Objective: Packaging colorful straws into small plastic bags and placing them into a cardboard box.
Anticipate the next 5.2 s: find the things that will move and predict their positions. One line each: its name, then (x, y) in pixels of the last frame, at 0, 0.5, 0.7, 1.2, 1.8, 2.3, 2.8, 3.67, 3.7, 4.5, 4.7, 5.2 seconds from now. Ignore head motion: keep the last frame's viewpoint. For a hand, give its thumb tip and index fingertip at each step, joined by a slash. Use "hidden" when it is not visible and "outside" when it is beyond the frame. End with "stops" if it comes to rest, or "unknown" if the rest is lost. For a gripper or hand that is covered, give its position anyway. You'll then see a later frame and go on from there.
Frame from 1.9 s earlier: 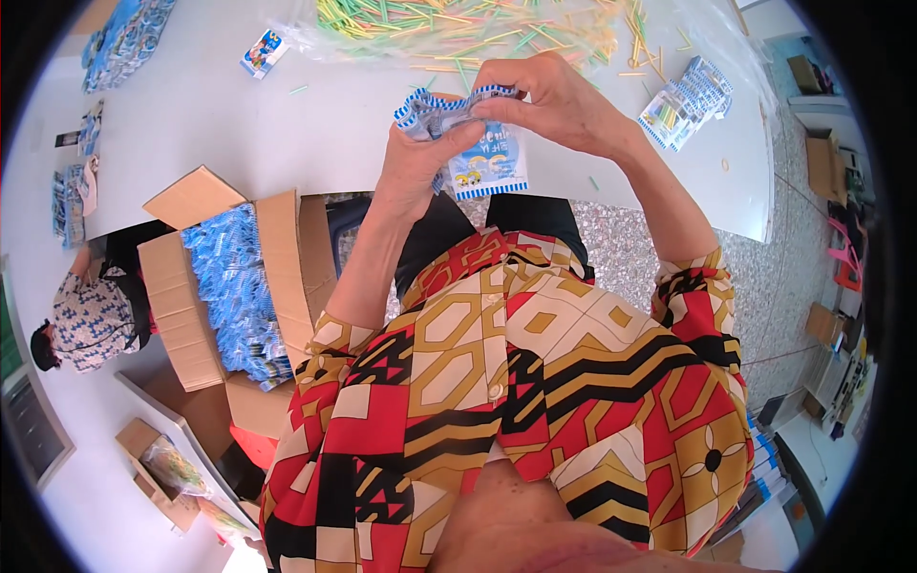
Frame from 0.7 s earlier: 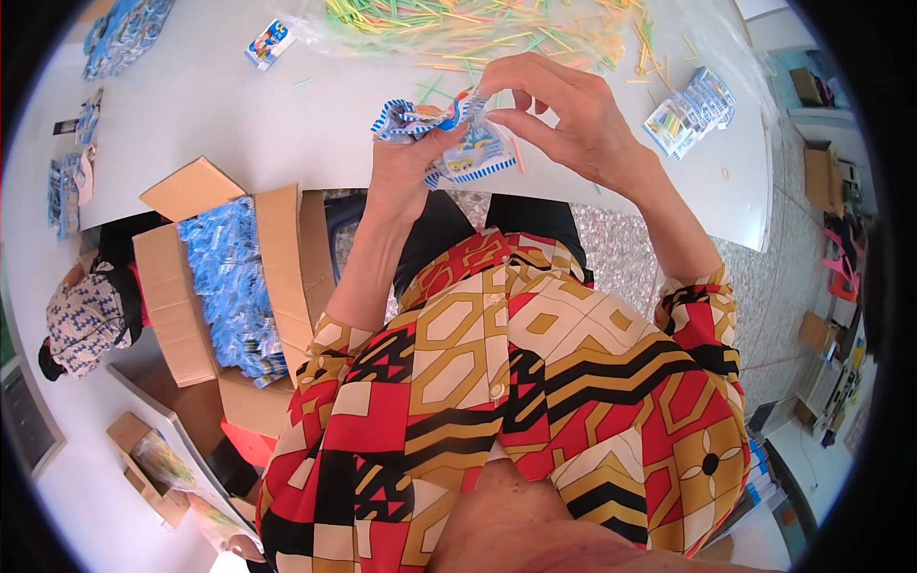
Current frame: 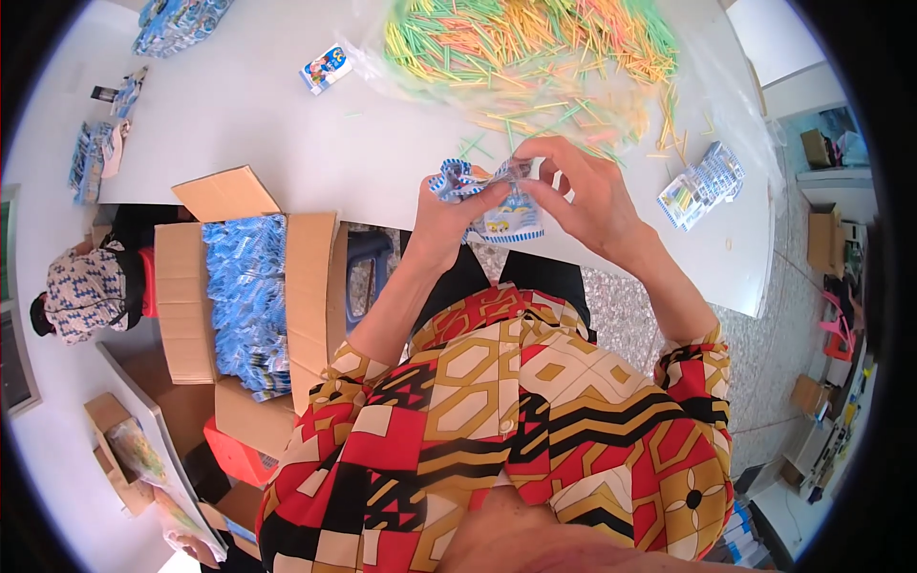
bunch of empty blue-and-white plastic bags: (454, 182) (476, 204) (474, 201) (480, 209) (424, 190) (409, 209) (415, 213) (416, 206) (418, 204) (473, 178) (472, 173) (483, 184)
small blue-and-white plastic bag: (512, 205) (515, 197) (510, 192) (511, 200) (453, 160) (436, 165) (443, 169) (455, 167) (458, 165) (519, 156) (520, 155) (532, 163)
handful of colorful straws: hidden hidden hidden hidden hidden hidden hidden (481, 33) (485, 35) (564, 101) (571, 127) (591, 115)
left hand: (503, 190)/(492, 181) (505, 206)/(497, 196) (497, 199)/(489, 190) (507, 207)/(499, 201) (465, 181)/(449, 181) (445, 190)/(424, 202) (455, 202)/(436, 187) (456, 195)/(435, 193) (457, 192)/(436, 190) (508, 179)/(493, 174) (511, 177)/(495, 173) (511, 185)/(498, 180)
right hand: (530, 184)/(527, 168) (532, 182)/(529, 175) (529, 183)/(525, 173) (514, 177)/(518, 167) (458, 74)/(463, 74) (414, 40)/(427, 27) (423, 37)/(429, 28) (473, 52)/(481, 45) (476, 52)/(484, 47) (545, 115)/(538, 98) (553, 137)/(547, 123) (588, 110)/(572, 105)

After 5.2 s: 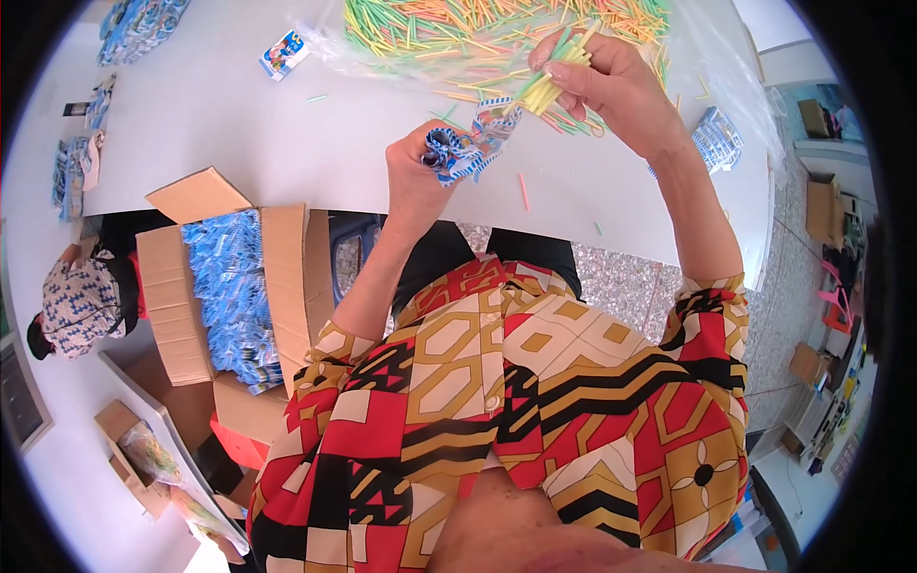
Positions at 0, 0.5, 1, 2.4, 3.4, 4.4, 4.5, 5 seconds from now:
bunch of empty blue-and-white plastic bags: (450, 155) (460, 160) (462, 151) (456, 148) (466, 145) (432, 147) (438, 149) (427, 149)
small blue-and-white plastic bag: (493, 129) (507, 136) (505, 131) (660, 162) (663, 171) stops
handful of colorful straws: (556, 73) (531, 88) (507, 117) hidden hidden hidden hidden hidden
small blue-and-white plastic bag: hidden hidden hidden hidden (505, 162) (501, 153) (500, 151) (492, 143)
left hand: (479, 153)/(465, 149) (482, 158)/(476, 147) (496, 151)/(483, 144) (496, 148)/(489, 138) (503, 153)/(502, 133) (476, 152)/(469, 138) (478, 152)/(473, 141) (467, 151)/(461, 145)
right hand: (552, 68)/(535, 64) (516, 100)/(513, 97) (510, 105)/(495, 91) (685, 160)/(685, 154) (521, 135)/(516, 125) (501, 121)/(488, 107) (499, 121)/(484, 101) (507, 130)/(501, 94)

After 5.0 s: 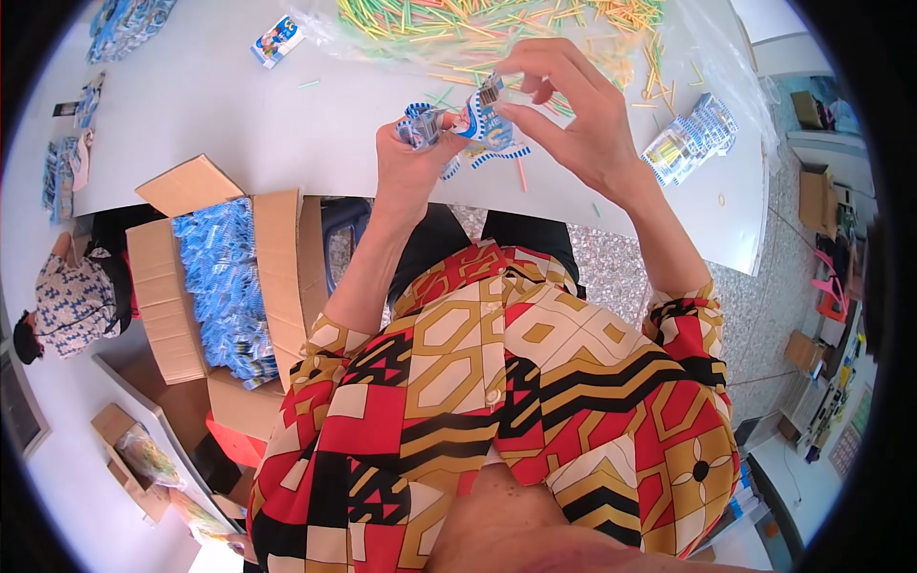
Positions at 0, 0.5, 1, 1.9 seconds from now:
bunch of empty blue-and-white plastic bags: (421, 129) (441, 140) (428, 138) (410, 145)
small blue-and-white plastic bag: (491, 120) (509, 140) (495, 138) (456, 128)
left hand: (464, 131)/(457, 124) (490, 144)/(489, 137) (480, 141)/(469, 134) (459, 145)/(448, 144)
right hand: (507, 106)/(501, 67) (509, 114)/(507, 104) (524, 117)/(523, 84) (471, 77)/(468, 71)

